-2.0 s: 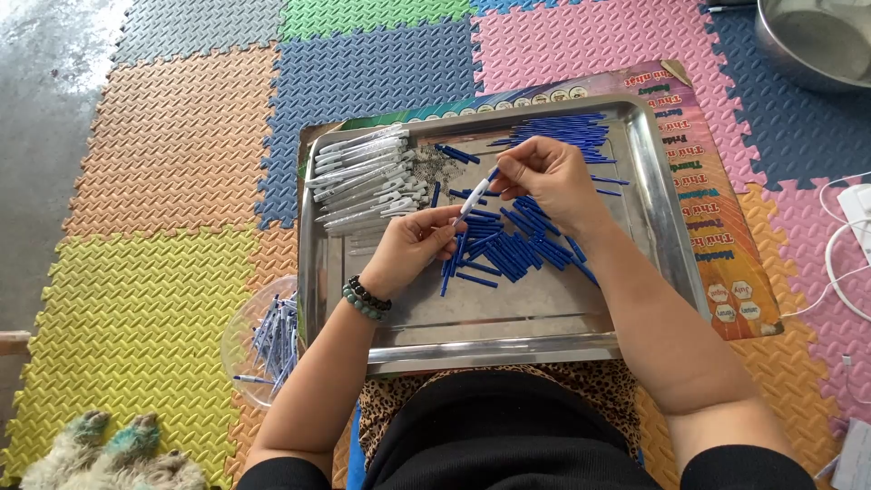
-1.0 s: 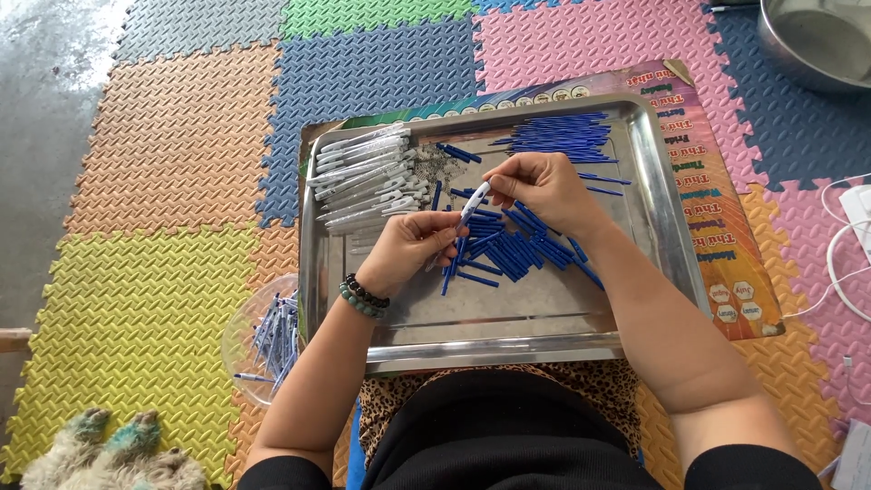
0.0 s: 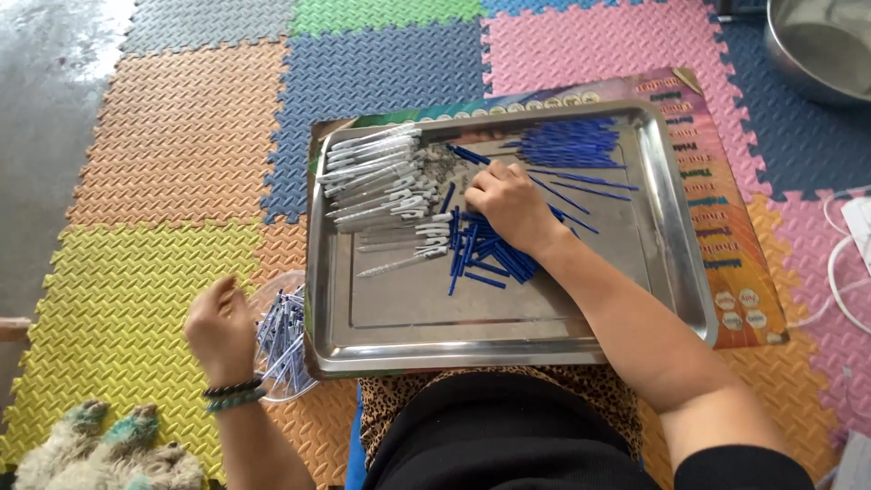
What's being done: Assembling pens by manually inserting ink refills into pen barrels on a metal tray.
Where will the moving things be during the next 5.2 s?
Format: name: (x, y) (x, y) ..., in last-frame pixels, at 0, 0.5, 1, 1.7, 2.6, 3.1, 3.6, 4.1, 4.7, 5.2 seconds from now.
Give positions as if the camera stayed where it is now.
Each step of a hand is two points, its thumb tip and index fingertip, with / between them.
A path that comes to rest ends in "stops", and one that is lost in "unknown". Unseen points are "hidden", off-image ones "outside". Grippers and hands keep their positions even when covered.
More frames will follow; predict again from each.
clear pen barrel with white clip: (403, 263) (414, 248) (487, 197) (459, 186) (463, 193) (471, 207) (459, 193) (460, 200) (466, 205) (467, 206)
thin blue ink refill: hidden hidden hidden hidden (516, 167) (500, 180) hidden hidden hidden hidden
short blue plastic tube: hidden hidden hidden (505, 191) (505, 191) (505, 191) (498, 192) (500, 169) (508, 180) (510, 183)
left hand: (239, 291)/(233, 276) (395, 264)/(407, 252) (485, 231)/(485, 207) (466, 219)/(460, 193) (459, 223)/(459, 200) (462, 231)/(467, 207) (462, 218)/(457, 195) (456, 224)/(457, 198) (452, 226)/(462, 204) (450, 224)/(461, 204)
right hand: (463, 192)/(474, 199) (509, 172)/(507, 161) (514, 157)/(520, 143) (552, 155)/(550, 150) (537, 162)/(529, 163) (517, 169)/(494, 166) (505, 194)/(511, 191) (510, 169)/(509, 167) (514, 169)/(515, 169) (516, 169)/(518, 177)

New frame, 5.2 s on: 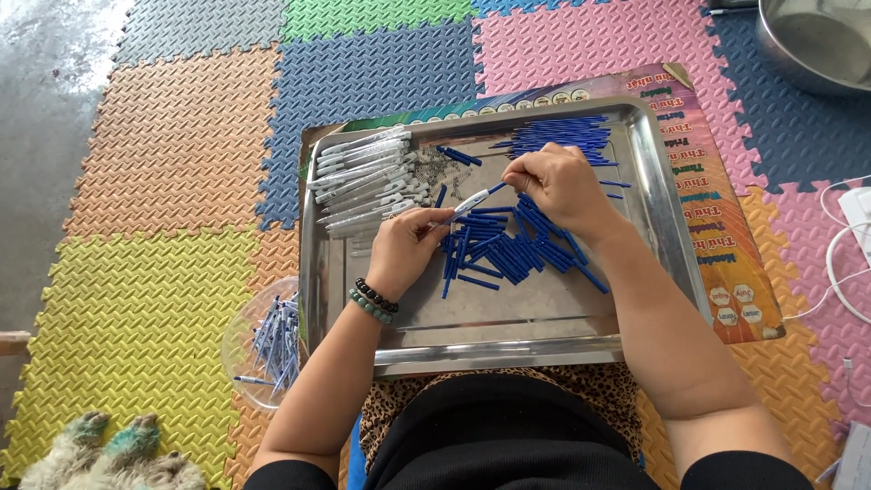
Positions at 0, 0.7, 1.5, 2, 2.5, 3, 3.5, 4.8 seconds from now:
clear pen barrel with white clip: (457, 211) (457, 212) (461, 217) (459, 217) (435, 204) (244, 319) hidden hidden
clear pen barrel with white clip: hidden hidden hidden hidden hidden (396, 249) (396, 249) (457, 218)
left hand: (441, 229)/(451, 208) (441, 228)/(451, 210) (442, 231)/(454, 216) (444, 235)/(453, 216) (419, 224)/(430, 207) (245, 340)/(244, 332) (370, 256)/(377, 247) (447, 225)/(456, 211)
right hand: (504, 172)/(506, 180) (505, 183)/(503, 185) (500, 195)/(499, 206) (492, 189)/(501, 210) (495, 190)/(492, 182) (466, 192)/(469, 188) (488, 195)/(494, 189) (484, 193)/(482, 189)

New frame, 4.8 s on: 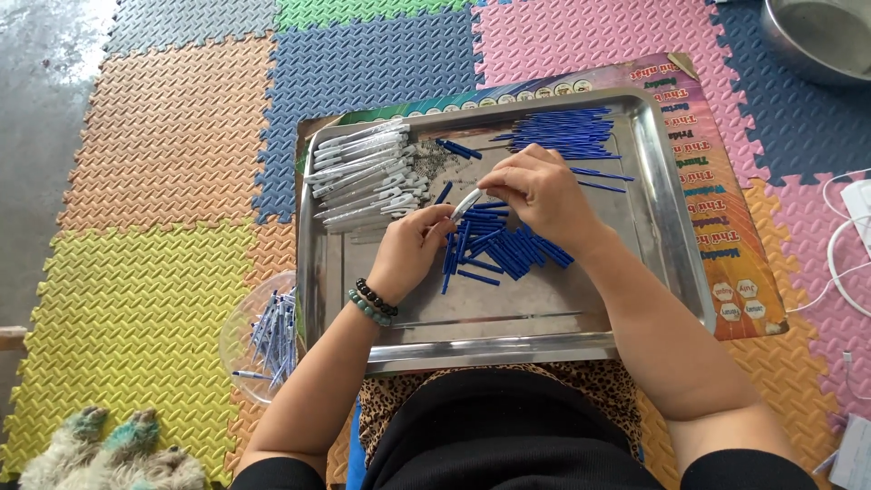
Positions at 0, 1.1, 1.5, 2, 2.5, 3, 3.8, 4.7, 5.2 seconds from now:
clear pen barrel with white clip: (456, 215) (446, 211) (450, 215) (449, 214) (432, 210) (450, 214) stops
short blue plastic tube: hidden hidden hidden hidden (482, 207) (488, 173) (481, 184) (476, 202) hidden
left hand: (445, 223)/(454, 208) (437, 221)/(444, 211) (439, 225)/(447, 214) (437, 226)/(447, 214) (427, 212)/(436, 200) (442, 226)/(448, 213) (437, 223)/(447, 211) (437, 226)/(446, 218) (441, 225)/(448, 220)
right hand: (483, 190)/(481, 186) (517, 167)/(514, 169) (514, 168)/(512, 165) (493, 170)/(478, 138) (484, 207)/(488, 203) (492, 170)/(494, 148) (492, 173)/(491, 170) (481, 197)/(483, 206) (483, 190)/(488, 216)

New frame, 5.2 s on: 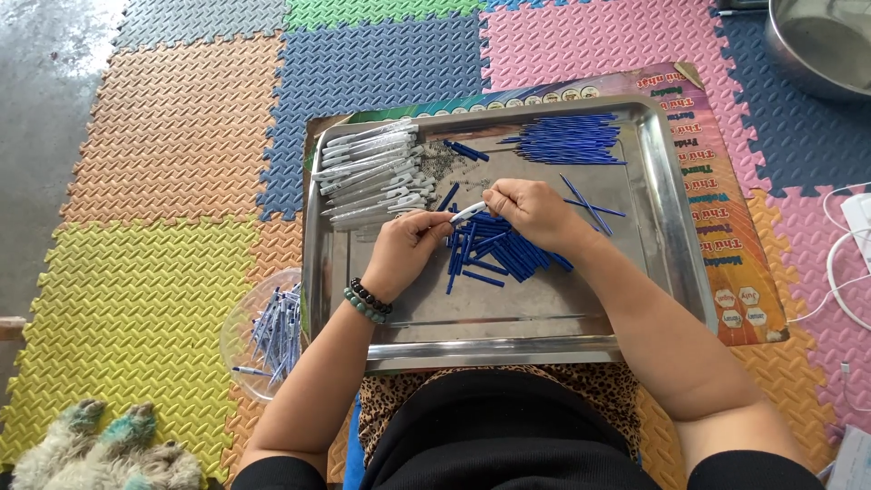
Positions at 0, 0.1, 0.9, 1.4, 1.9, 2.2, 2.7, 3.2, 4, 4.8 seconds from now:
clear pen barrel with white clip: (456, 218) (455, 218) (239, 284) hidden hidden hidden hidden hidden hidden hidden
clear pen barrel with white clip: hidden hidden (403, 238) (403, 238) (411, 240) (427, 232) (473, 211) (469, 212) (464, 212) (472, 221)
thin blue ink refill: hidden hidden hidden hidden hidden hidden hidden hidden (549, 155) (496, 201)
left hand: (447, 225)/(454, 220) (447, 226)/(454, 219) (236, 293)/(235, 288) (289, 242)/(294, 223) (403, 244)/(401, 240) (423, 237)/(428, 225) (464, 225)/(470, 207) (459, 227)/(465, 208) (453, 230)/(460, 214) (459, 233)/(469, 219)
right hand: (490, 190)/(494, 217) (491, 190)/(494, 219) (465, 202)/(470, 203) (462, 204)/(462, 211) (510, 159)/(505, 148) (515, 156)/(520, 142) (495, 177)/(501, 167) (509, 180)/(505, 175) (548, 155)/(549, 151) (493, 198)/(499, 193)

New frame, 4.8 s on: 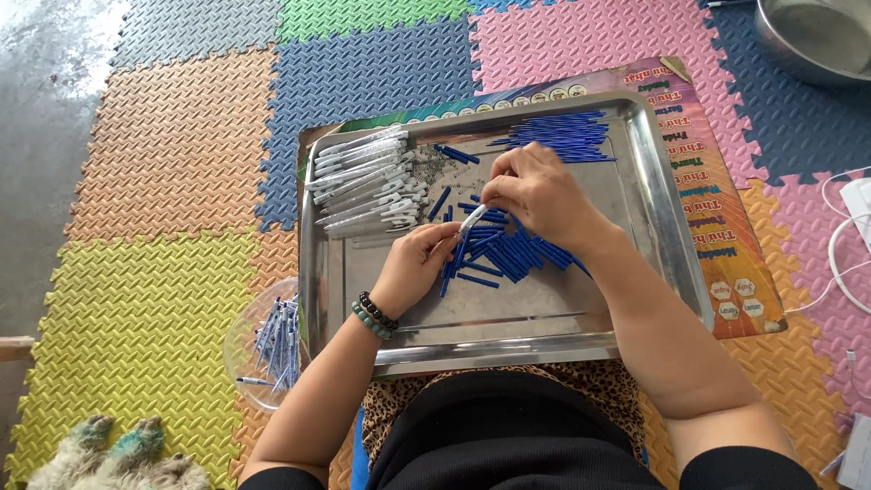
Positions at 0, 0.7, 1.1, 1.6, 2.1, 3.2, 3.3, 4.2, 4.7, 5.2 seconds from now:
clear pen barrel with white clip: (463, 227) (444, 213) (444, 213) (453, 225) (454, 226) (454, 227) (455, 227) (249, 320) hidden hidden
short blue plastic tube: hidden (486, 212) (479, 187) (487, 195) (486, 202) hidden hidden hidden hidden hidden
left hand: (449, 239)/(460, 225) (434, 228)/(443, 211) (435, 228)/(443, 213) (439, 235)/(452, 221) (439, 238)/(452, 226) (443, 239)/(455, 229) (442, 241)/(455, 228) (245, 333)/(248, 326) (368, 255)/(376, 236) (396, 255)/(393, 245)
right hand: (482, 203)/(487, 198) (493, 216)/(498, 209) (485, 190)/(486, 186) (492, 189)/(486, 184) (497, 194)/(495, 195) (481, 197)/(489, 213) (483, 202)/(491, 215) (483, 190)/(482, 192) (488, 188)/(494, 186) (498, 173)/(498, 173)

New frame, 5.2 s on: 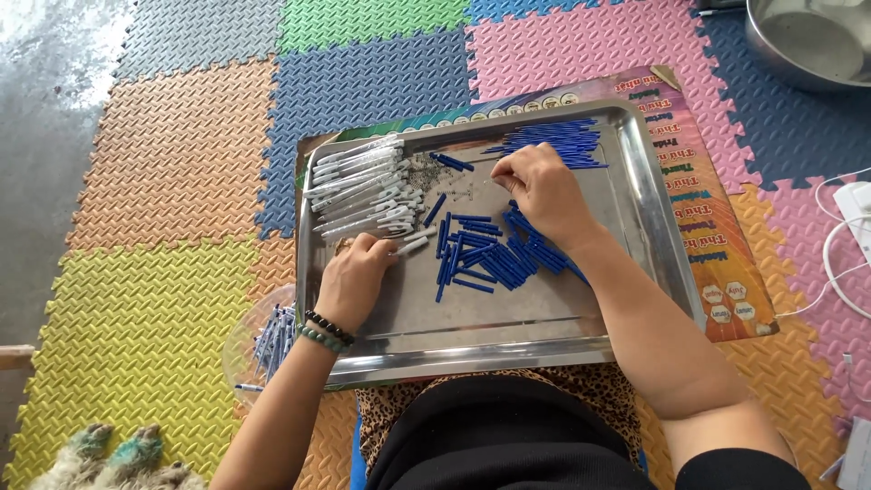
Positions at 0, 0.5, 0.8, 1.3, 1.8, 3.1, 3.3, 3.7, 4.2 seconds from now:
clear pen barrel with white clip: (395, 255) (437, 216) (442, 222) (443, 227) (441, 224) (443, 228) (434, 222) (439, 230) (444, 226)
thin blue ink refill: (574, 200) (574, 200) (574, 200) (574, 200) (566, 191) (467, 199) hidden hidden hidden
short blue plastic tube: hidden hidden hidden hidden hidden hidden (515, 216) (491, 169) (479, 186)
left hand: (394, 259)/(391, 250) (432, 224)/(439, 211) (434, 230)/(440, 217) (436, 234)/(445, 221) (433, 233)/(441, 219) (436, 234)/(445, 223) (427, 224)/(436, 213) (432, 228)/(440, 216) (438, 233)/(442, 219)
right hand: (493, 178)/(493, 178) (496, 166)/(497, 166) (477, 186)/(482, 184) (476, 200)/(469, 191) (576, 188)/(578, 197) (503, 159)/(490, 150) (513, 223)/(520, 214) (493, 175)/(494, 169) (484, 181)/(486, 181)

